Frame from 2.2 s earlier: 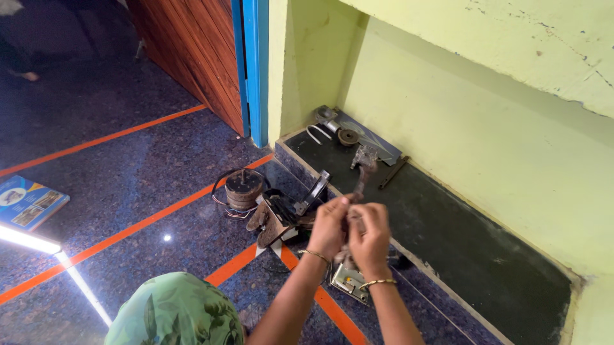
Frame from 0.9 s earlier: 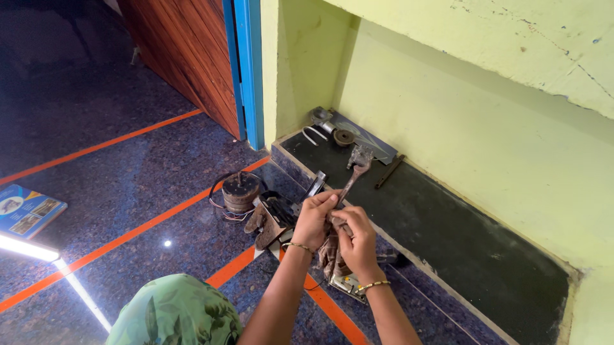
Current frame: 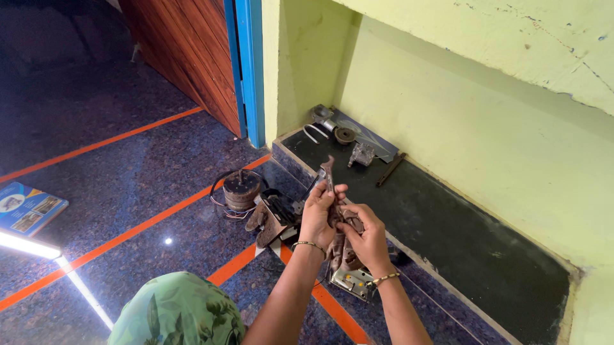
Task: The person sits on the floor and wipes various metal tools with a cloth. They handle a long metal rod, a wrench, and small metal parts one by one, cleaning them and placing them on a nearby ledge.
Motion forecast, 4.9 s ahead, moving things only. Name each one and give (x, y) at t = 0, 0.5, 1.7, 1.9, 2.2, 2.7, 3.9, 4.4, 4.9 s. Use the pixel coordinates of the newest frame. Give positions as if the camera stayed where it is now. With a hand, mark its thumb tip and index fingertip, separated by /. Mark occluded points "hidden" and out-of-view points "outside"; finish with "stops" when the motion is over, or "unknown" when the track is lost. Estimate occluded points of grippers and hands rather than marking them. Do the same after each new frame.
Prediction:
brown checked cloth: (343, 240) (368, 233) (362, 238) (367, 240) (354, 240) (373, 238) (329, 187) (319, 181) (315, 182)
rusty open-end wrench: (332, 192) (335, 191) (332, 186) (325, 186) (316, 183) (372, 209) (397, 212) (399, 195) (396, 184)
left hand: (330, 191)/(332, 182) (344, 196)/(340, 186) (343, 192)/(338, 185) (336, 190)/(329, 185) (329, 184)/(325, 181) (377, 227)/(380, 220) (344, 195)/(343, 188) (334, 189)/(332, 184) (330, 191)/(327, 184)
right hand: (340, 223)/(343, 209) (367, 209)/(378, 204) (358, 215)/(368, 219) (374, 208)/(386, 206) (356, 221)/(362, 213) (391, 207)/(380, 200) (398, 220)/(397, 220) (395, 205)/(398, 204) (398, 194)/(399, 191)

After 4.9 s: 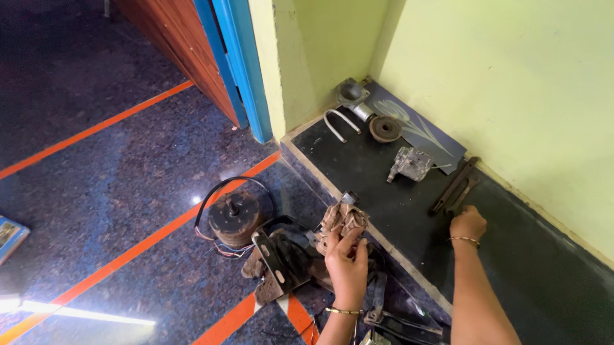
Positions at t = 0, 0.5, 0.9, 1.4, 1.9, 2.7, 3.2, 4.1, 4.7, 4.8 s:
brown checked cloth: (341, 224) (365, 230) (420, 301) (446, 324) (429, 320) (424, 319) (428, 317) (427, 318) (429, 323) (432, 323)
left hand: (363, 241)/(359, 229) (371, 248)/(372, 245) (373, 292)/(373, 286) (319, 311)/(317, 312) (312, 299)/(311, 294) (350, 304)/(343, 297) (354, 316)/(349, 312) (345, 292)/(338, 280) (355, 301)/(348, 299) (354, 302)/(348, 299)
right hand: (464, 209)/(465, 204) (393, 229)/(386, 212) (447, 266)/(449, 253) (471, 292)/(472, 284) (448, 290)/(447, 281) (438, 290)/(438, 281) (439, 291)/(439, 282) (437, 290)/(438, 281) (439, 296)/(439, 287) (443, 294)/(445, 285)

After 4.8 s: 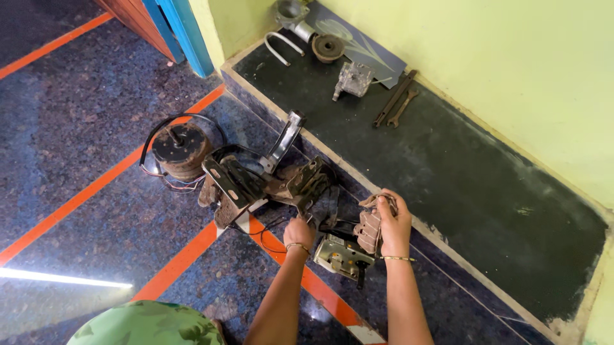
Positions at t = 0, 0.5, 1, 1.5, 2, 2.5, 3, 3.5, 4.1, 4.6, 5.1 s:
brown checked cloth: (371, 223) (386, 200) (391, 241) (377, 273) (381, 270) (373, 260) (393, 265) (389, 290) (390, 284) (389, 285) (373, 276)
small rusty bolt: (309, 219) (326, 184) (397, 179) (388, 217) (392, 223) (382, 214) (399, 223) (393, 233) (410, 229) (405, 231) (384, 212)
thin metal pin: hidden (326, 185) (333, 193) (347, 211) (349, 212) (337, 206) (347, 212) (358, 218) (355, 219) (349, 221) (325, 206)
left hand: (310, 225)/(305, 223) (342, 187)/(341, 185) (396, 184)/(403, 164) (384, 232)/(372, 216) (390, 244)/(390, 222) (374, 220)/(381, 215) (387, 232)/(396, 220) (388, 238)/(403, 224) (399, 241)/(387, 235) (398, 240)/(394, 246) (379, 224)/(370, 228)
right hand: (380, 197)/(382, 191) (421, 178)/(411, 168) (422, 166)/(422, 151) (395, 209)/(391, 201) (410, 217)/(406, 207) (409, 212)/(418, 194) (425, 229)/(440, 213) (423, 240)/(440, 218) (422, 224)/(435, 207) (430, 231)/(443, 211) (396, 238)/(397, 204)

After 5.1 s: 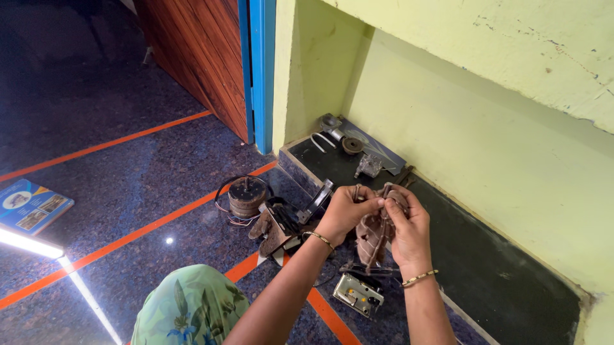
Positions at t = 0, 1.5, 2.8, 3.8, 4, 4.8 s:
brown checked cloth: (379, 225) (367, 230) (405, 275) (425, 245) (423, 246) (375, 216)
small rusty bolt: (385, 194) (362, 195) (415, 239) (405, 209) (407, 211) hidden
thin metal pin: (357, 193) (341, 188) (339, 208) (335, 212) (335, 214) (362, 205)
left hand: (382, 202)/(378, 206) (364, 192)/(363, 196) (351, 209)/(355, 206) (344, 213)/(347, 213) (345, 215)/(347, 214) (366, 190)/(371, 178)
right hand: (390, 201)/(390, 189) (369, 212)/(366, 194) (415, 241)/(417, 243) (404, 210)/(409, 210) (401, 210)/(409, 207) (379, 192)/(380, 178)

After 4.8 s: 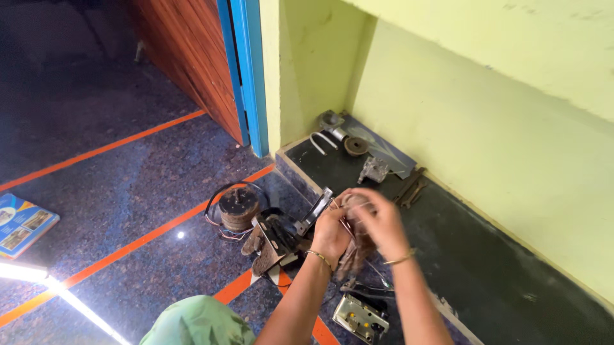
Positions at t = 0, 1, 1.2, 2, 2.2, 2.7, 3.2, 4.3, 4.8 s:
brown checked cloth: (355, 235) (365, 262) (372, 255) (371, 236) (363, 250) (379, 238) (360, 254) (356, 256) (353, 260)
small dark bolt: hidden (364, 238) (365, 228) (364, 210) (370, 213) (369, 213) (369, 216) (363, 220) (363, 220)
thin metal pin: (342, 220) (350, 241) (353, 237) hidden hidden hidden hidden hidden hidden
left hand: (345, 205)/(350, 190) (354, 218)/(364, 194) (352, 217)/(360, 197) (365, 210)/(367, 207) (370, 213)/(372, 210) (368, 212)/(368, 210) (365, 215)/(372, 212) (362, 217)/(367, 216) (360, 218)/(366, 216)
right hand: (357, 208)/(357, 193) (358, 238)/(360, 224) (373, 226)/(370, 220) (375, 223)/(374, 206) (371, 223)/(375, 211) (372, 227)/(377, 217) (371, 227)/(376, 216) (365, 228)/(371, 219) (364, 229)/(372, 218)

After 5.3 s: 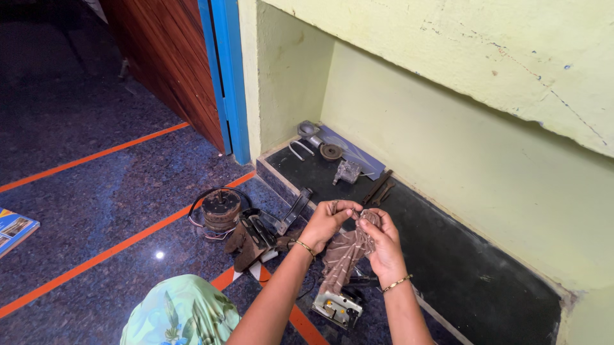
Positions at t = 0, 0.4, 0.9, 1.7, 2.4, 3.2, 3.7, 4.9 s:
brown checked cloth: (345, 251) (344, 250) (346, 251) (360, 265) (383, 262) (384, 248) (358, 205) (359, 248)
small dark bolt: (358, 213) (354, 212) (350, 208) (364, 221) (391, 224) hidden hidden hidden
thin metal pin: hidden hidden hidden hidden hidden (322, 225) (340, 203) (327, 202)
left hand: (351, 213)/(358, 210) (353, 210)/(357, 209) (343, 199)/(349, 197) (342, 213)/(340, 208) (331, 219)/(331, 218) (325, 228)/(332, 223) (343, 202)/(346, 200) (322, 194)/(322, 195)
right hand: (363, 221)/(368, 213) (359, 222)/(364, 212) (361, 221)/(356, 216) (367, 232)/(365, 232) (391, 226)/(393, 230) (399, 219)/(406, 219) (361, 191)/(364, 180) (363, 232)/(371, 221)

